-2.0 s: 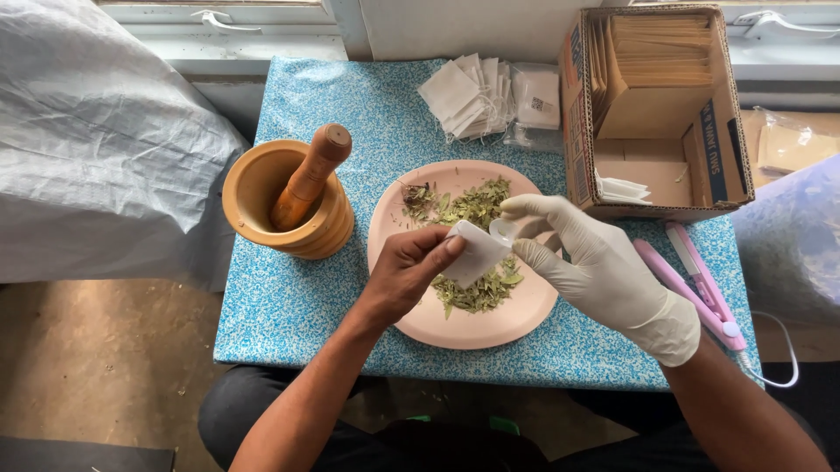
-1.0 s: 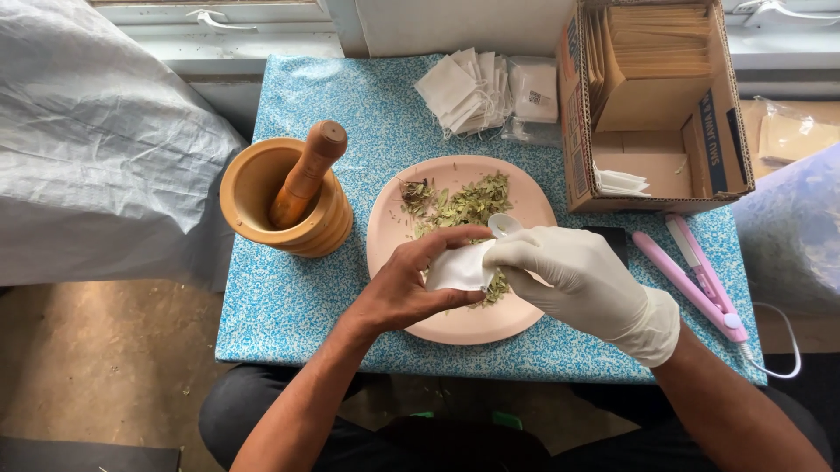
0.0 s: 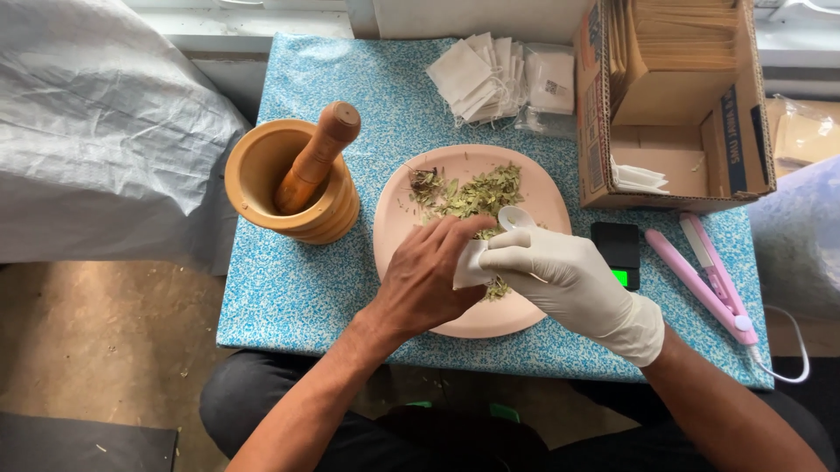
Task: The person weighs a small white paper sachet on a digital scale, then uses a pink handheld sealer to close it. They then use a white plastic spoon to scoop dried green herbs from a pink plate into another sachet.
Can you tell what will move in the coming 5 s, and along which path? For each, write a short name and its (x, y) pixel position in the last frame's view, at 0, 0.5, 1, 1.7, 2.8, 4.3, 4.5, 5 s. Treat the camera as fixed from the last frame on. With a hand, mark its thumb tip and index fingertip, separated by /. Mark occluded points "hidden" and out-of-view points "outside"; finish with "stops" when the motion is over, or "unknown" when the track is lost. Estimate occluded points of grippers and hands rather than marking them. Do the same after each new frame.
white paper sachet: (471, 265) (475, 260) (432, 239) (423, 241) stops
white plastic spoon: (517, 220) (513, 215) (539, 235) (536, 232) (536, 195) (550, 227) (546, 248) (539, 252)
left hand: (482, 282)/(494, 216) (490, 275)/(482, 235) (455, 259)/(432, 213) (444, 258)/(422, 217) stops
right hand: (495, 266)/(473, 263) (508, 251)/(480, 253) (585, 251)/(591, 236) (567, 247)/(573, 236) (570, 199)/(563, 197) (581, 228)/(575, 218) (580, 251)/(569, 237) (565, 259)/(564, 242)

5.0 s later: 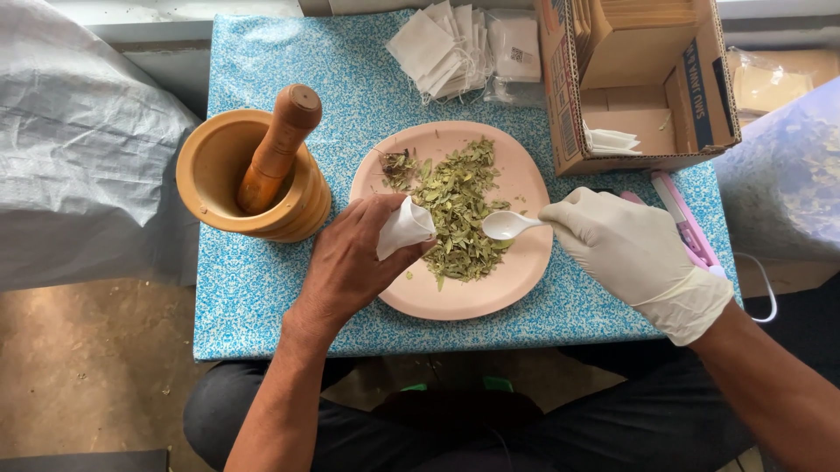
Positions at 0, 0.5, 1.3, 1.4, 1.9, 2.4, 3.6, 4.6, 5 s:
white paper sachet: (406, 227) (406, 228) (404, 228) (405, 227) (405, 236) (401, 235) (407, 235) (424, 240) (425, 239)
white plastic spoon: (521, 224) (520, 224) (519, 226) (521, 227) (460, 141) (483, 118) (545, 189) (536, 201) (538, 206)
left hand: (429, 246)/(405, 200) (429, 246)/(405, 201) (428, 246)/(404, 200) (429, 246)/(405, 201) (420, 258)/(411, 214) (415, 255)/(406, 215) (425, 257)/(407, 208) (442, 261)/(427, 215) (441, 260)/(429, 212)
right hand: (547, 228)/(544, 212) (552, 225)/(541, 210) (551, 223)/(540, 218) (555, 223)/(542, 219) (494, 138)/(481, 132) (524, 117)/(510, 113) (591, 196)/(567, 180) (566, 202)/(546, 194) (571, 205)/(551, 199)

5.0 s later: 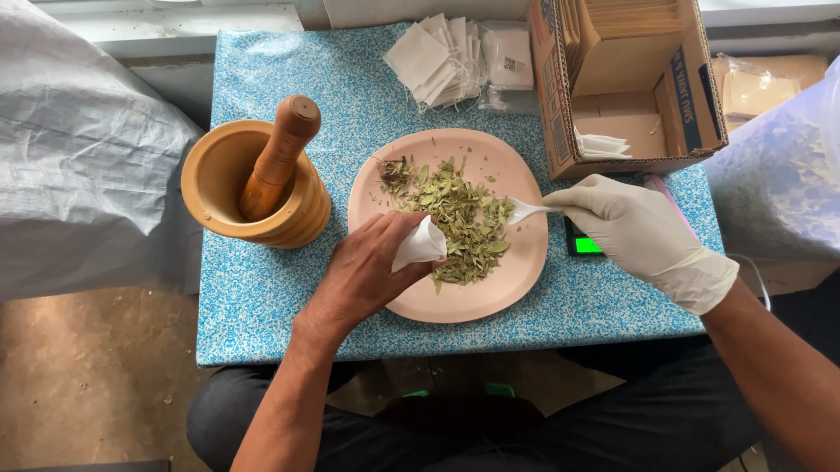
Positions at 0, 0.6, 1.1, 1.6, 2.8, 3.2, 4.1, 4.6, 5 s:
white paper sachet: (421, 244) (431, 250) (439, 258) (442, 259) (441, 257) (435, 259) (427, 254) stops
white plastic spoon: (532, 210) (516, 222) (494, 231) (483, 234) (450, 226) (456, 235) (471, 262) (488, 238) (489, 254)
left hand: (437, 264)/(425, 217) (447, 271)/(437, 223) (455, 280)/(455, 217) (462, 282)/(456, 219) (461, 282)/(468, 221) (459, 270)/(466, 252) (459, 261)/(448, 251) stops
right hand: (563, 208)/(544, 203) (566, 216)/(530, 211) (534, 224)/(509, 220) (530, 219)/(495, 223) (501, 225)/(493, 243) (516, 227)/(469, 232) (469, 263)/(445, 253) (523, 240)/(503, 235) (521, 254)/(499, 252)

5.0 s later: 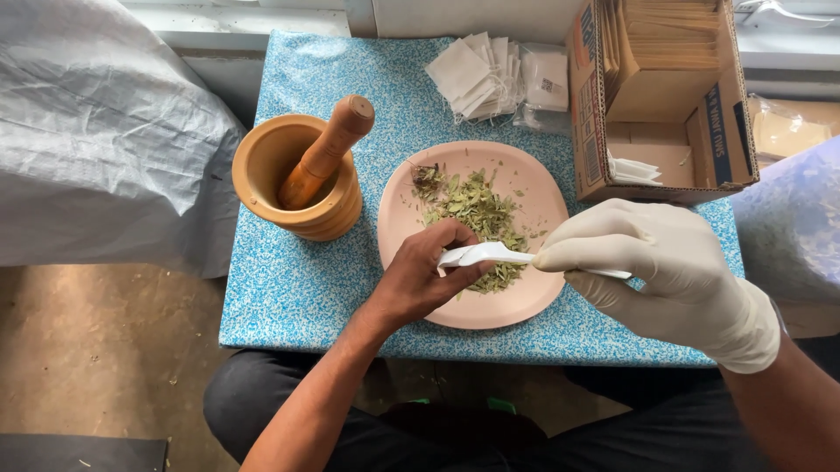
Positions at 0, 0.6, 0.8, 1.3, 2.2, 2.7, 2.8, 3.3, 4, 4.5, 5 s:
white paper sachet: (457, 257) (450, 247) (444, 243) (439, 238) (445, 238) (441, 238) (441, 237) (447, 244) stops
white plastic spoon: (530, 260) (586, 204) (576, 208) (589, 230) (547, 231) (553, 196) (545, 201) (545, 226) (560, 227) (581, 228) (547, 247)
left hand: (489, 264)/(474, 258) (483, 257)/(465, 252) (480, 257)/(468, 238) (471, 249)/(457, 233) (470, 246)/(454, 235) (469, 246)/(452, 235) (469, 246)/(452, 235) (475, 257)/(457, 238) stops
right hand: (561, 263)/(541, 258) (617, 210)/(612, 194) (609, 209)/(600, 202) (620, 225)/(608, 221) (586, 223)/(571, 221) (585, 199)/(575, 188) (575, 201)/(564, 193) (576, 216)/(559, 214) (592, 226)/(576, 220) (612, 230)/(599, 224) (580, 242)/(562, 238)

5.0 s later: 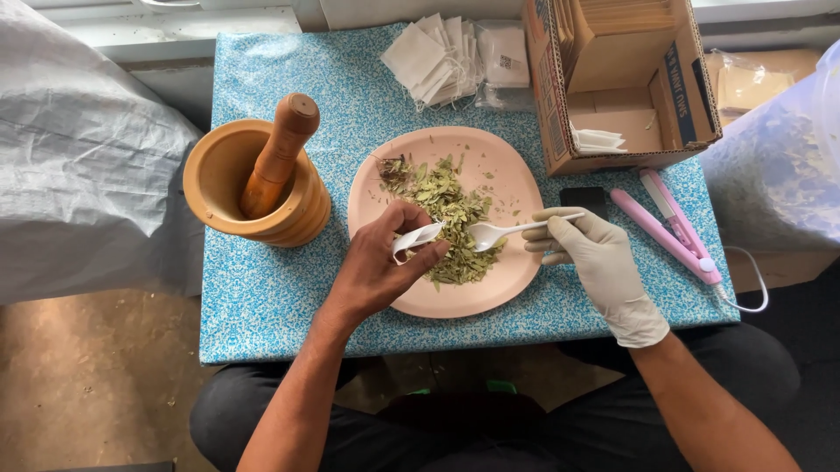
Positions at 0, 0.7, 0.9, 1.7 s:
white paper sachet: (417, 237) (430, 244) stops
white plastic spoon: (518, 228) (555, 202) (554, 205) (507, 221)
right hand: (550, 219)/(533, 217) (609, 182)/(587, 186) (607, 183)/(584, 190) (549, 206)/(531, 200)

